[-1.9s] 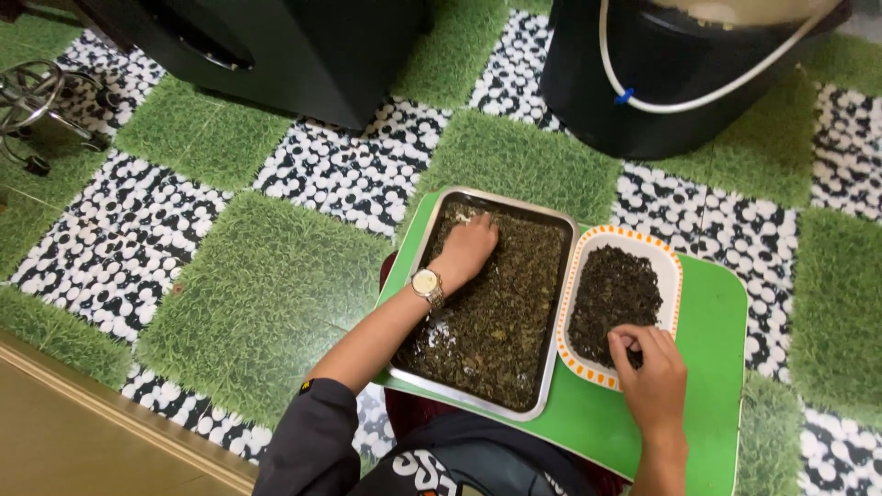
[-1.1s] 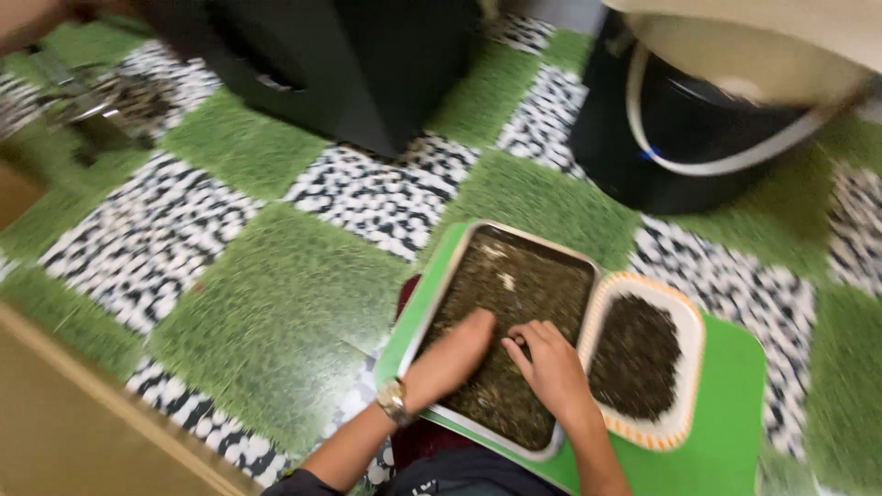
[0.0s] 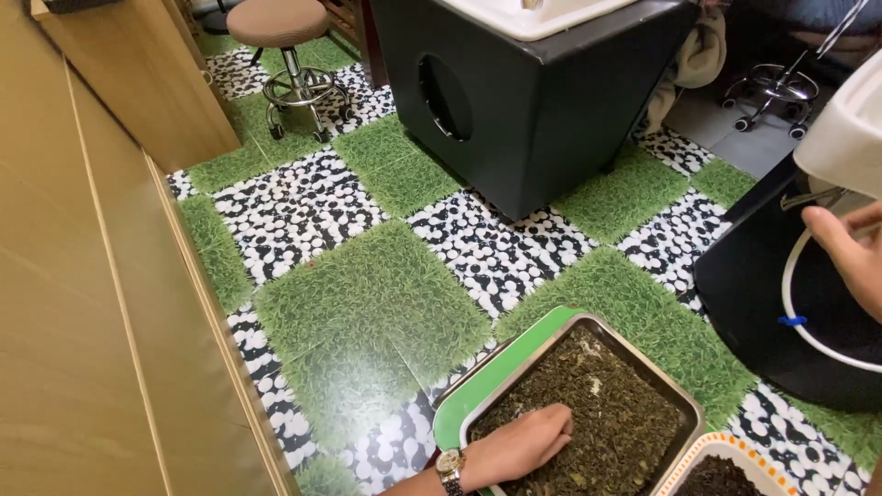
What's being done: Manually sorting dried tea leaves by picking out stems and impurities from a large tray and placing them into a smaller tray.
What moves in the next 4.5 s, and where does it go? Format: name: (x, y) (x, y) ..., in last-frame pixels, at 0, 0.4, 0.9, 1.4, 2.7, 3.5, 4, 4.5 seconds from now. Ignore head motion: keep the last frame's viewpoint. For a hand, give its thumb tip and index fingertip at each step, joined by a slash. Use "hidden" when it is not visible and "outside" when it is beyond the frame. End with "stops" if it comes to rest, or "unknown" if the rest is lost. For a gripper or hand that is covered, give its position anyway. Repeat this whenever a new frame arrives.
left hand: (570, 437)/(560, 442) (558, 430)/(552, 433) (543, 433)/(535, 433) (581, 453)/(578, 445) outside/(617, 495) (637, 433)/(654, 425) (655, 433)/(659, 426) (662, 439)/(655, 436)
right hand: (811, 210)/(838, 236) (761, 203)/(853, 139) (706, 227)/(791, 166) (579, 452)/(580, 445) outside outside outside outside

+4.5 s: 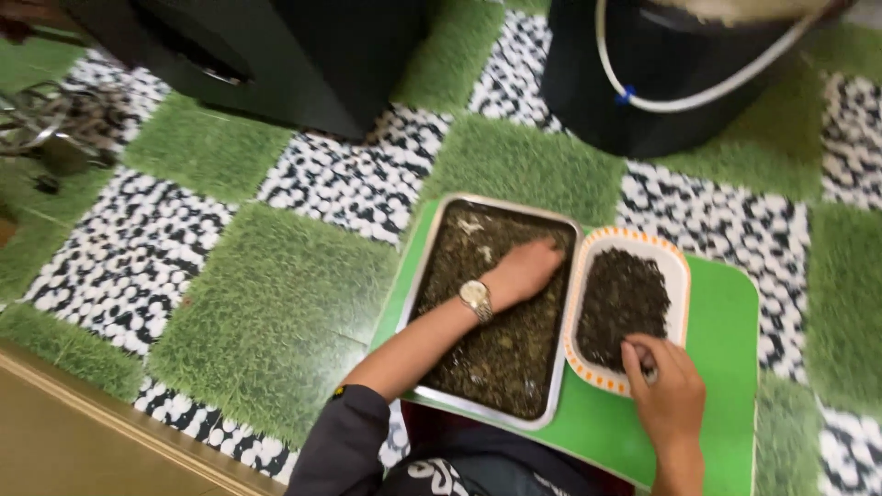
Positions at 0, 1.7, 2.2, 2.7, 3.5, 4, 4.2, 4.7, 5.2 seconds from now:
left hand: (552, 273)/(545, 276) (534, 278)/(532, 276) (536, 275)/(530, 279) (594, 312)/(586, 310) (492, 380)/(492, 322) (487, 342)/(494, 293) (481, 347)/(487, 299) (477, 344)/(480, 323) (474, 336)/(483, 325)

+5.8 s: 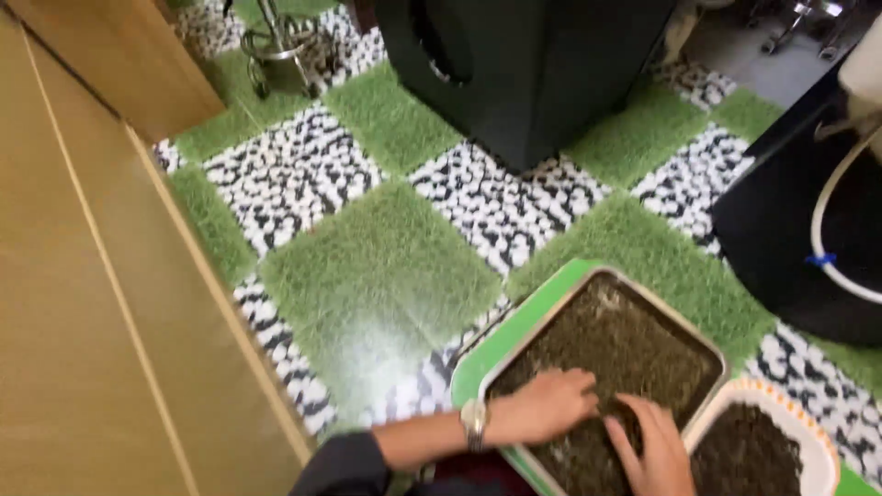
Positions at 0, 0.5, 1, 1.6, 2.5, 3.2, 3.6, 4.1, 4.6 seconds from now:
left hand: (596, 414)/(587, 407) (647, 457)/(668, 410) (628, 349)/(630, 344) (626, 312)/(612, 314) (615, 327)/(628, 320) (617, 323)/(632, 312) (621, 339)/(609, 323) (608, 326)/(611, 320) (610, 337)/(608, 329)
right hand: (611, 420)/(617, 398) outside/(779, 482) outside/(712, 494) outside outside outside outside outside/(712, 494) outside/(713, 493)

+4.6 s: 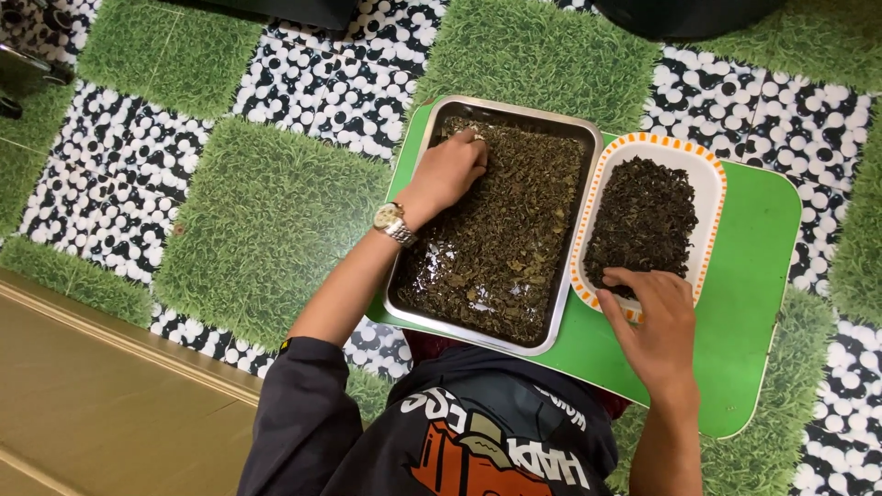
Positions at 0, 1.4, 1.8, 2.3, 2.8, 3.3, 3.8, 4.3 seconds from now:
left hand: (483, 174)/(477, 167) (431, 252)/(429, 245) (492, 286)/(494, 281) (621, 278)/(616, 270) (508, 289)/(494, 258) (454, 283)/(464, 269) (480, 275)/(476, 249) (478, 238)/(487, 209)
right hand: (600, 291)/(608, 274) (493, 186)/(498, 182) (564, 252)/(567, 248) (661, 282)/(666, 278) (584, 288)/(601, 266) (507, 284)/(511, 238) (496, 267)/(498, 237) (500, 230)/(499, 213)

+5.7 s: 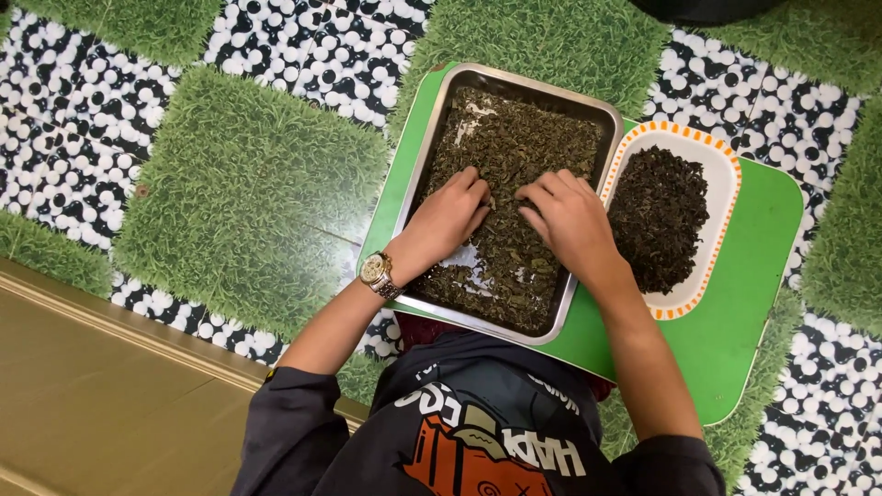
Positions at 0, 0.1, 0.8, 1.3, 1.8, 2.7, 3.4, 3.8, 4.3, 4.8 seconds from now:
left hand: (484, 214)/(480, 204) (484, 213)/(479, 205) (477, 258)/(465, 244) (486, 217)/(489, 198) (478, 217)/(485, 195) (487, 218)/(485, 203) (494, 211)/(507, 196) (499, 209)/(502, 206) (498, 213)/(501, 204) (515, 189)/(527, 165)
right hand: (522, 210)/(521, 196) (519, 210)/(518, 195) (511, 207)/(510, 194) (547, 179)/(551, 168) (513, 212)/(515, 197) (518, 211)/(520, 195) (521, 217)/(525, 198) (518, 214)/(525, 204) (546, 217)/(548, 216) (578, 240)/(585, 230)

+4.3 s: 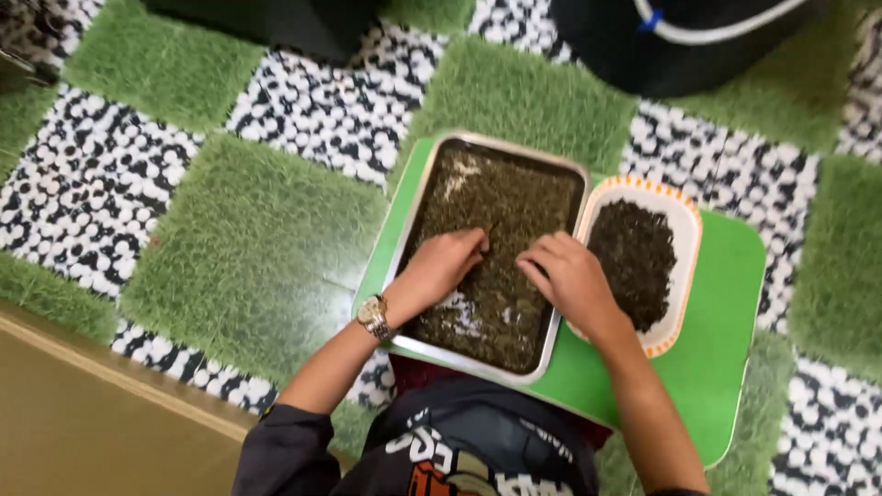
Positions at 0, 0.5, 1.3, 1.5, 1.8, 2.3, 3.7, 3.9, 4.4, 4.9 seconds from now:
large tan dried tea leaf: hidden hidden hidden hidden hidden (515, 235) (463, 216) stops
left hand: (478, 257)/(481, 249) (494, 236)/(504, 215) (514, 220)/(529, 210) (512, 220)/(524, 210) (513, 210)/(512, 207) (511, 235)/(512, 228) (448, 307)/(442, 306) (443, 317)/(432, 308) (439, 319)/(448, 295) (467, 300)/(465, 281)
right hand: (519, 260)/(521, 259) (549, 280)/(554, 271) (589, 278)/(593, 275) (588, 278)/(592, 276) (588, 277)/(593, 275) (538, 253)/(543, 245) (497, 232)/(499, 217) (490, 235)/(493, 215) (501, 312)/(507, 270) (491, 293)/(497, 276)

